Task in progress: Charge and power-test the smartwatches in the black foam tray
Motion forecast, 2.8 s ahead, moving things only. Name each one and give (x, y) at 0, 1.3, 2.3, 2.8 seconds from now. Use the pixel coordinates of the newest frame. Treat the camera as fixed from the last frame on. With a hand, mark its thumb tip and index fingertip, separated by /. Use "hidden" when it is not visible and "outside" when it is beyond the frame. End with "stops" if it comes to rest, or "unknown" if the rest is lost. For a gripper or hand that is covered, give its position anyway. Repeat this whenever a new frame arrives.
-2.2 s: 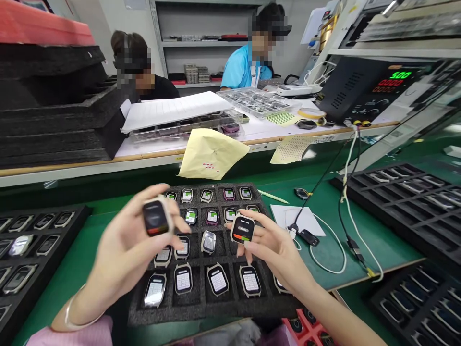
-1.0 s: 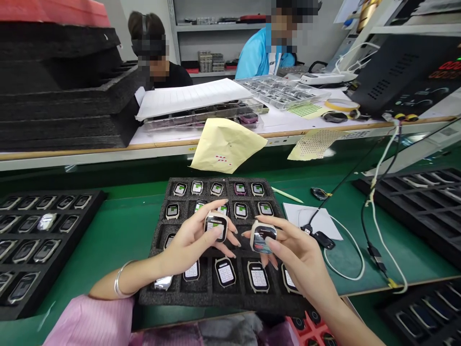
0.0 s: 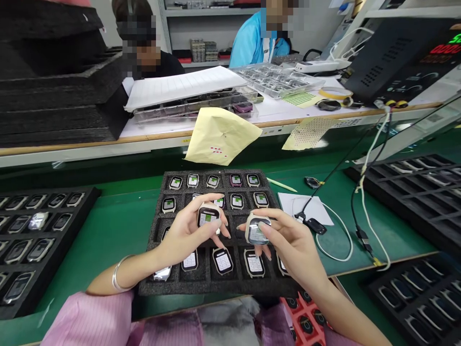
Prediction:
silver smartwatch: (209, 218) (246, 226) hidden hidden
silver smartwatch: (259, 230) (268, 226) (273, 225) (273, 225)
silver smartwatch: (191, 228) (191, 228) (187, 229) (192, 209)
silver smartwatch: (221, 226) (221, 226) (207, 229) (221, 213)
left hand: (221, 221)/(224, 195) (259, 242)/(253, 222) (188, 234)/(191, 221) (203, 225)/(202, 198)
right hand: (261, 222)/(253, 213) (273, 234)/(265, 213) (214, 234)/(212, 219) (230, 221)/(230, 197)

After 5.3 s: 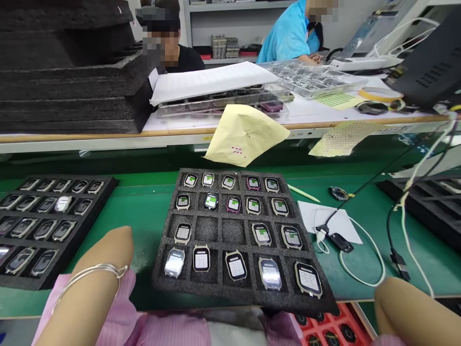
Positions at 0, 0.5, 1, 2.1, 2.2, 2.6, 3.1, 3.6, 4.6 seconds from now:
silver smartwatch: hidden hidden (168, 211) (214, 220) (215, 219) (214, 222) (215, 222) (215, 227) hidden
silver smartwatch: hidden hidden (268, 220) (256, 232) (257, 232) (260, 237) (252, 239) (234, 229) (227, 233)

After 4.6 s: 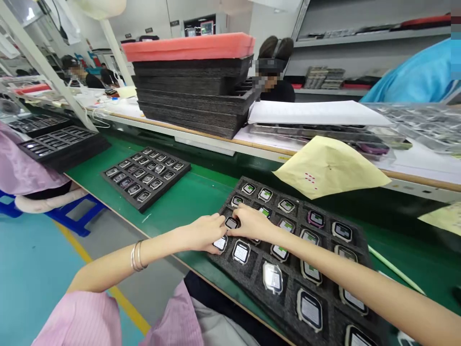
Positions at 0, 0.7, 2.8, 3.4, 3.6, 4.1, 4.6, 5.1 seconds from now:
silver smartwatch: (220, 243) (243, 220) hidden hidden hidden hidden (270, 247) (259, 239)
silver smartwatch: (232, 223) (278, 244) hidden hidden hidden (365, 315) (305, 268) (293, 260)
left hand: (218, 251)/(222, 235) (246, 239)/(255, 223) unknown
right hand: (228, 231)/(234, 221) (271, 259)/(279, 233) unknown

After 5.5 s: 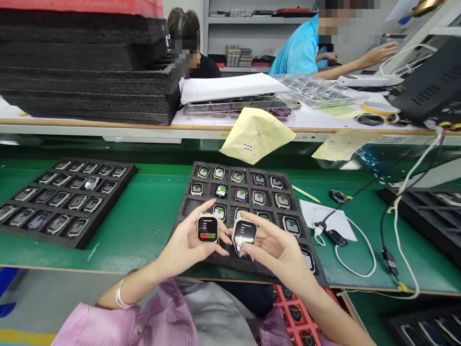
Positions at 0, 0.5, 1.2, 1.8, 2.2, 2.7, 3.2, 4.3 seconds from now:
silver smartwatch: (207, 229) (207, 232) (204, 234) (195, 232) (193, 232) (192, 232) (185, 229) (188, 232)
silver smartwatch: (245, 234) (246, 239) (243, 243) (233, 239) (230, 238) (229, 236) (216, 232) (187, 203)
left hand: (221, 242)/(218, 198) (218, 247)/(218, 202) (217, 241)/(217, 204) (208, 242)/(206, 203) (204, 245)/(204, 204) (201, 244)/(202, 205) (196, 246)/(193, 202) (193, 243)/(197, 226)
right hand: (245, 244)/(240, 212) (247, 245)/(239, 216) (244, 252)/(236, 220) (239, 250)/(230, 218) (235, 249)/(226, 220) (234, 246)/(225, 220) (218, 247)/(212, 217) (192, 211)/(183, 198)

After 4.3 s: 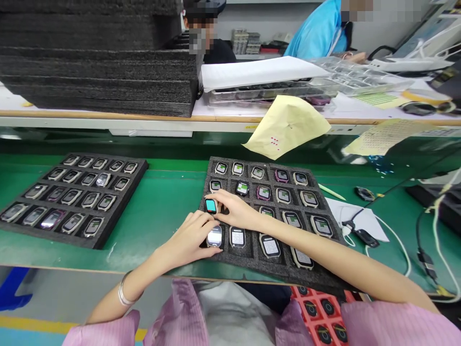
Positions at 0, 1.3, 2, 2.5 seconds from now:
silver smartwatch: (211, 205) (217, 207) (223, 211) (223, 211)
silver smartwatch: (238, 237) (238, 237) (240, 240) (264, 231)
silver smartwatch: (270, 246) hidden (273, 250) (318, 244)
left hand: (219, 248)/(222, 229) (220, 228)/(222, 204) (243, 251)/(244, 233) (278, 252)/(271, 221)
right hand: (214, 212)/(204, 199) (233, 246)/(225, 213) (276, 260)/(269, 241) (307, 252)/(295, 223)

